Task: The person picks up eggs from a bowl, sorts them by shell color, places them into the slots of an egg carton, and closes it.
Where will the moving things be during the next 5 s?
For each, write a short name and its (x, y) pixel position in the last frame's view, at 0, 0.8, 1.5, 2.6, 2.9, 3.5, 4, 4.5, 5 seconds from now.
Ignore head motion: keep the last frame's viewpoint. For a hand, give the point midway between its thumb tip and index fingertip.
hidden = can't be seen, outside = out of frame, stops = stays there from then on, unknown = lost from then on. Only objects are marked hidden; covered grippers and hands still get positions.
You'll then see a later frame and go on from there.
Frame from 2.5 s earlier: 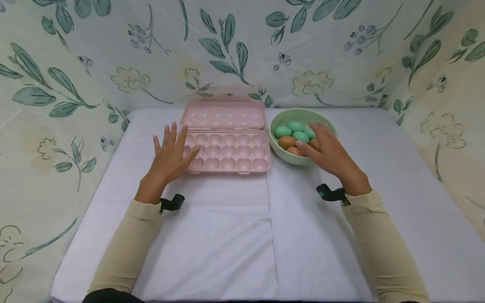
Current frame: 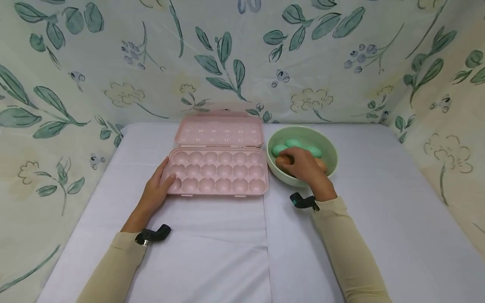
brown egg: (283, 162) (283, 161) (284, 161) (280, 149) (274, 146) (260, 158) (256, 165) (255, 168) (256, 170)
right hand: (284, 158) (284, 159) (284, 159) (283, 146) (276, 145) (263, 156) (258, 163) (257, 166) (260, 170)

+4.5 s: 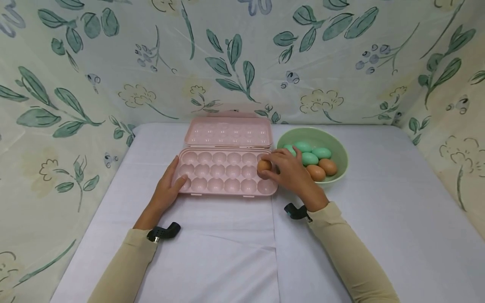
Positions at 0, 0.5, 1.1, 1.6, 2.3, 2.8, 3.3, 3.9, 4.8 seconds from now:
right hand: (266, 167) (268, 170) (266, 170) (270, 164) (297, 156) (302, 161) (302, 165) (298, 168) (298, 169)

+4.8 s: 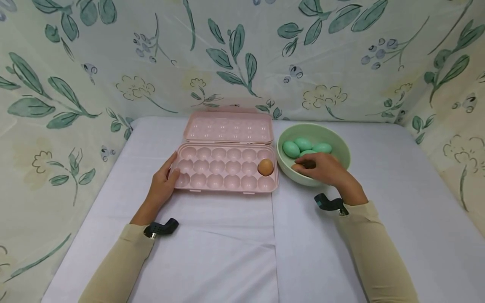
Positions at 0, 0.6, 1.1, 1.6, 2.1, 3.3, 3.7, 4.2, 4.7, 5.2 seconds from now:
brown egg: (305, 166) (304, 165) (299, 166) (299, 165) (301, 162) (298, 153) (287, 150) (274, 150) (262, 151) (257, 152)
right hand: (300, 166) (300, 166) (300, 166) (302, 163) (305, 159) (303, 151) (293, 147) (278, 147) (266, 147) (260, 150)

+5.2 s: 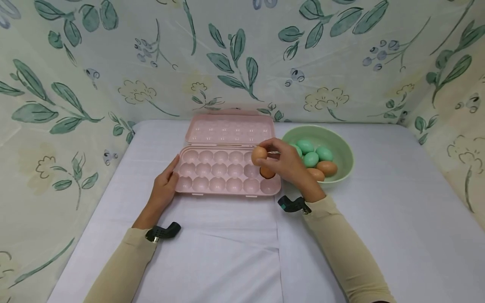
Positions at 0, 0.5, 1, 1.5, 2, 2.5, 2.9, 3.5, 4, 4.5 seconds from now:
brown egg: (259, 156) (256, 158) (254, 162) (253, 166) stops
right hand: (262, 154) (258, 157) (256, 161) (255, 166) (255, 168) (255, 168) (255, 167) (259, 162) (268, 155) (279, 152)

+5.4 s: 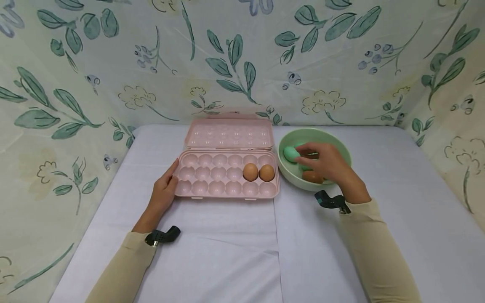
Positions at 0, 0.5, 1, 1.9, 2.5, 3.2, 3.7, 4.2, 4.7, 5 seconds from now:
right hand: (300, 156) (309, 160) (315, 163) (311, 171) (308, 174) (308, 175) (308, 176) (308, 175) stops

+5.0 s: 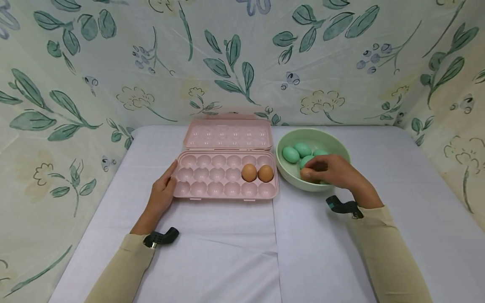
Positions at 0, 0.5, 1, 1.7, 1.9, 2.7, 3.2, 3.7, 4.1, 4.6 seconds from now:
brown egg: (308, 174) (307, 172) (304, 167) (304, 163) (304, 162) (293, 157) (277, 154) (256, 150) (244, 151) (237, 156)
right hand: (309, 172) (309, 167) (306, 162) (306, 156) (306, 155) (297, 152) (280, 148) (259, 144) (247, 145) (240, 151)

